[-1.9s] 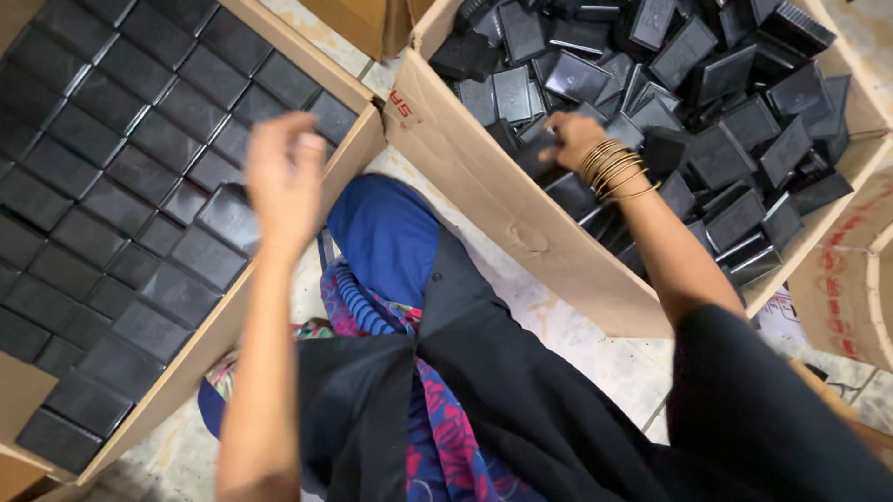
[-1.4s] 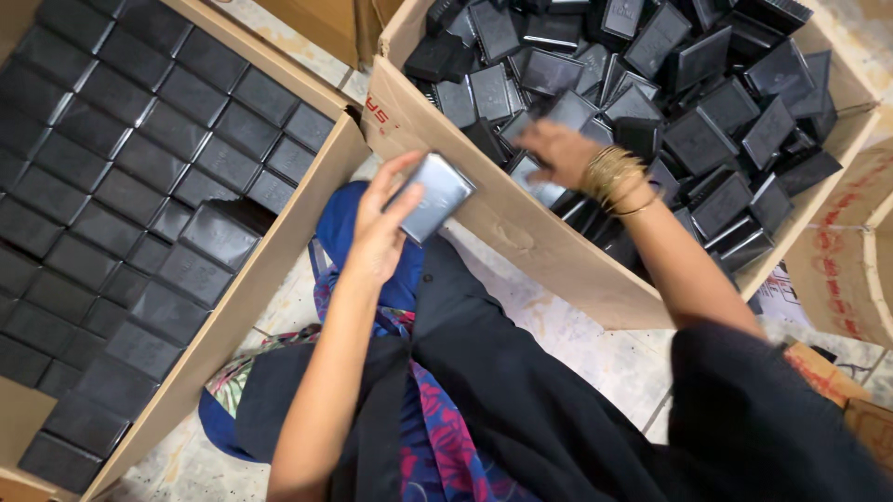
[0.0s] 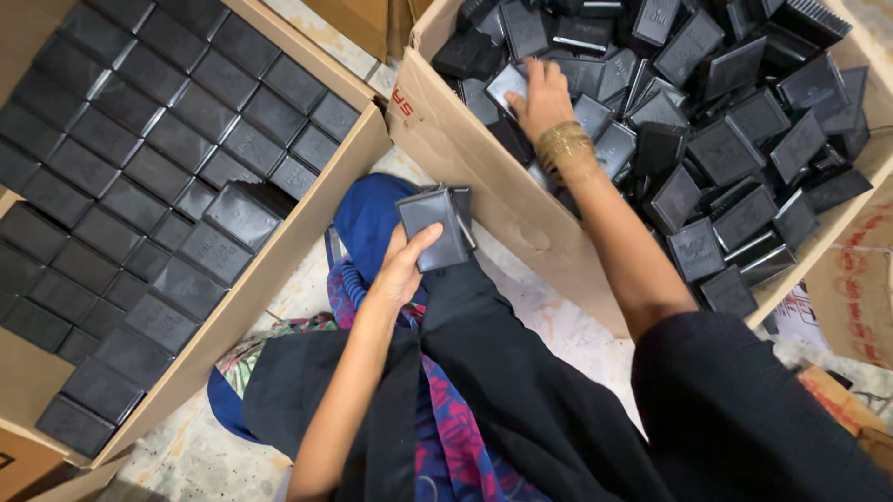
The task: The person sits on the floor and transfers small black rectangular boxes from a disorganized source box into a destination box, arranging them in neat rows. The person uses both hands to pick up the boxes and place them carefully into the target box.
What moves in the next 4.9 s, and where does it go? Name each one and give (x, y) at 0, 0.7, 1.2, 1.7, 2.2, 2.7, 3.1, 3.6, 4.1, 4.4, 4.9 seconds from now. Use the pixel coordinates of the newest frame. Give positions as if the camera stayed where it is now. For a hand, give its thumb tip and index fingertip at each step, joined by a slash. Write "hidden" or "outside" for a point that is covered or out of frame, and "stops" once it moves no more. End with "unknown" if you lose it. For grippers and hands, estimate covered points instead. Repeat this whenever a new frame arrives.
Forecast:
stack of small black boxes: (435, 227) (387, 241) (318, 309) (198, 322) (227, 137) (248, 178) (259, 171) stops
small black box: hidden (543, 95) (529, 15) (315, 132) hidden hidden hidden hidden hidden hidden hidden
stack of small black boxes: hidden hidden hidden hidden hidden hidden hidden (585, 108) (446, 267) (440, 299) (394, 253)
left hand: (435, 229)/(435, 206) (385, 239)/(383, 217) (296, 298)/(313, 268) (190, 313)/(199, 273) (184, 82)/(178, 74) (255, 104)/(288, 117) (179, 100)/(178, 105) (414, 173)/(412, 153) (442, 246)/(442, 214) (445, 300)/(443, 245) (378, 247)/(390, 226)
right hand: (492, 97)/(506, 57) (531, 105)/(568, 63) (507, 31)/outside (299, 170)/(302, 127) (243, 130)/(265, 80) (266, 208)/(272, 117) (536, 94)/(541, 61) (583, 140)/(615, 103) (498, 130)/(507, 140) (540, 114)/(563, 76) (559, 126)/(599, 98)

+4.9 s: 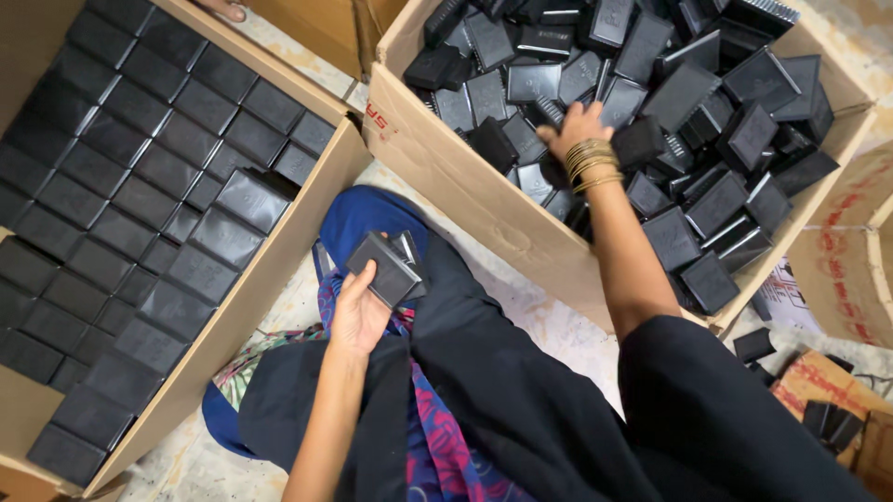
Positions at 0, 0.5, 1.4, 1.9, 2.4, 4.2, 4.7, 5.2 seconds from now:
stack of small black boxes: (386, 269) (364, 279) (361, 284) (344, 300) (354, 294) (230, 139) (298, 155) (290, 161)
left hand: (371, 264)/(381, 243) (335, 272)/(352, 252) (329, 282)/(340, 260) (308, 296)/(325, 277) (321, 288)/(333, 266) (184, 137)/(177, 110) (252, 74)/(280, 105) (250, 90)/(256, 118)
right hand: (540, 135)/(576, 106) (548, 151)/(581, 101) (525, 116)/(544, 68) (543, 79)/(567, 38) (523, 105)/(545, 42) (212, 142)/(178, 92) (288, 152)/(295, 109) (419, 27)/(407, 15)

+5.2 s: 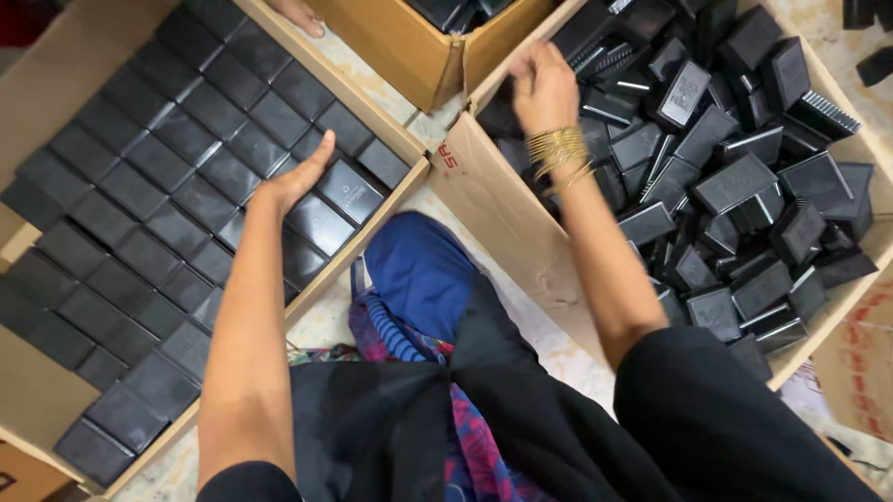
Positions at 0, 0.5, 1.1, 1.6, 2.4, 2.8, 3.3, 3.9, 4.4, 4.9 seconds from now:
stack of small black boxes: hidden (522, 100) (466, 310) (446, 349) (377, 370) (281, 181) (368, 128) (391, 160) (393, 156) hidden
small black box: hidden hidden (530, 180) (542, 137) (342, 119) hidden hidden hidden hidden hidden
small black box: hidden hidden hidden hidden hidden hidden hidden hidden (561, 57) (372, 153)
left hand: (332, 126)/(323, 145) (410, 158)/(408, 142) (463, 301)/(457, 261) (444, 362)/(450, 325) (371, 372)/(359, 337) (261, 192)/(246, 176) (317, 73)/(338, 93) (379, 107)/(369, 138) (377, 114)/(364, 121) (334, 108)/(335, 132)
right hand: (501, 92)/(494, 81) (519, 126)/(537, 86) (527, 181)/(547, 154) (528, 148)/(570, 117) (378, 138)/(363, 122) (327, 134)/(317, 102) (376, 125)/(383, 100) (440, 106)/(442, 97) (534, 70)/(575, 26) (390, 148)/(394, 110)

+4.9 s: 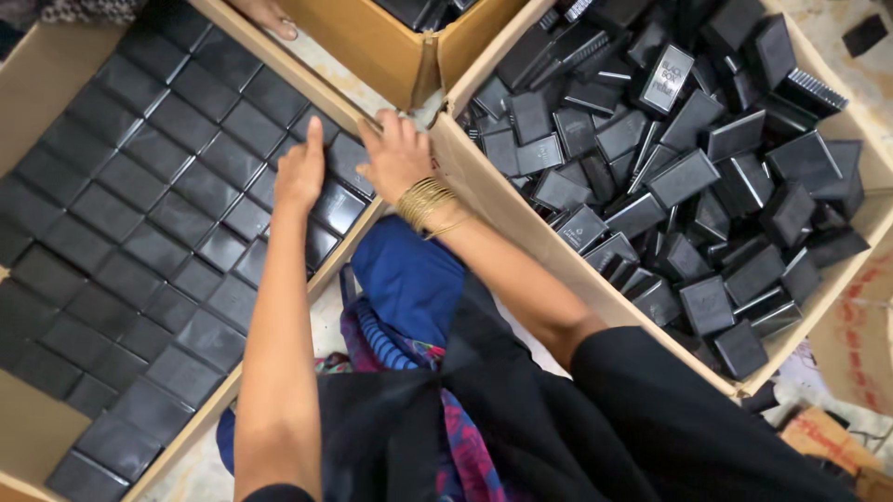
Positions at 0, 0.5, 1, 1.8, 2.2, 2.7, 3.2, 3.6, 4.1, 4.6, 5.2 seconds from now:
stack of small black boxes: hidden (525, 61) (462, 276) (444, 331) (491, 310) (476, 328) (421, 337) (438, 317) (429, 323) (242, 320) (7, 426)
left hand: (309, 116)/(313, 140) (338, 241)/(340, 228) (403, 263)/(415, 241) (415, 311)/(419, 289) (446, 280)/(466, 261) (469, 331)/(453, 277) (398, 309)/(395, 279) (400, 288)/(401, 262) (385, 286)/(408, 245) (241, 380)/(227, 336) (274, 436)/(240, 445)
right hand: (370, 154)/(370, 115) (515, 55)/(564, 25) (461, 279)/(465, 233) (574, 255)/(574, 215) (574, 284)/(570, 254) (542, 216)/(543, 205) (539, 183)/(566, 140) (466, 305)/(465, 248) (466, 351)/(452, 246) (316, 304)/(278, 207) (39, 401)/(88, 373)

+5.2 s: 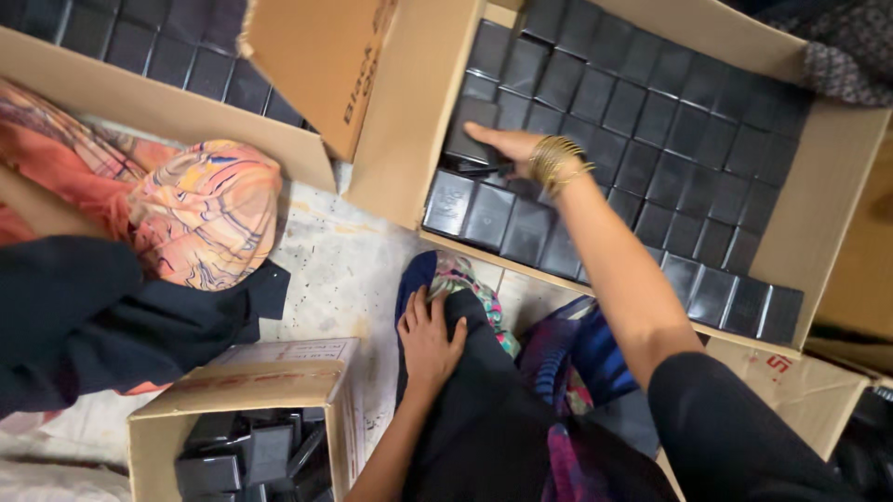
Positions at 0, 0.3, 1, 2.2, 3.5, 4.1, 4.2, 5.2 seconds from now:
stack of small black boxes: (474, 132) (465, 136) (469, 151) stops
stack of small black boxes: hidden hidden hidden (857, 478) (661, 483) (671, 434) (683, 442) (650, 434)
left hand: (464, 320)/(441, 290) (461, 319)/(440, 291) (461, 320)/(439, 293) (726, 460)/(739, 434) (687, 488)/(683, 466) (686, 402)/(682, 404) (698, 402)/(695, 409) (666, 398)/(669, 400)
right hand: (458, 125)/(458, 136) (465, 136)/(485, 120) (503, 67)/(494, 71) (824, 475)/(866, 472) (836, 458)/outside (864, 480)/outside (835, 488)/(854, 474) (751, 433)/(792, 458)

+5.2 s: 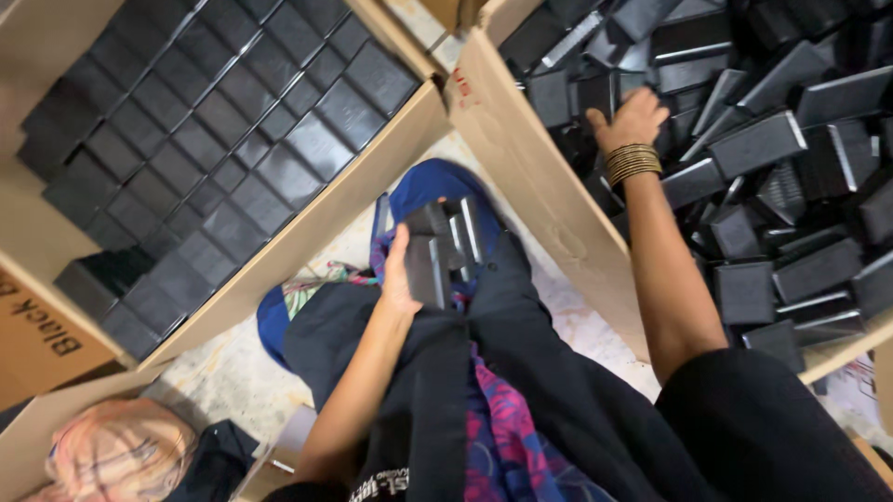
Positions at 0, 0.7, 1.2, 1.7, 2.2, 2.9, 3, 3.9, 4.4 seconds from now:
stack of small black boxes: (444, 251) (302, 345) (147, 449) outside (8, 308) (34, 251) (78, 246) (54, 294) (54, 294)
small black box: (600, 100) outside (153, 189) (118, 247) (118, 247) (118, 247) (118, 247) (142, 238) (159, 236)
small black box: hidden hidden hidden hidden (173, 345) (149, 381) (146, 375) (171, 384) (176, 383)
left hand: (402, 224)/(438, 207) (308, 294)/(347, 260) (212, 399)/(232, 347) (128, 395)/(133, 340) (132, 376)/(136, 331) (111, 382)/(116, 356) (108, 377)/(115, 352) (133, 385)/(143, 363) (139, 384)/(149, 363)
right hand: (590, 106)/(643, 76) (606, 33)/outside (153, 198)/(149, 145) (124, 314)/(131, 280) (117, 203)/(123, 169) (126, 162)/(151, 169) (156, 172)/(186, 172) (165, 223)/(141, 209) (161, 212)/(139, 209)

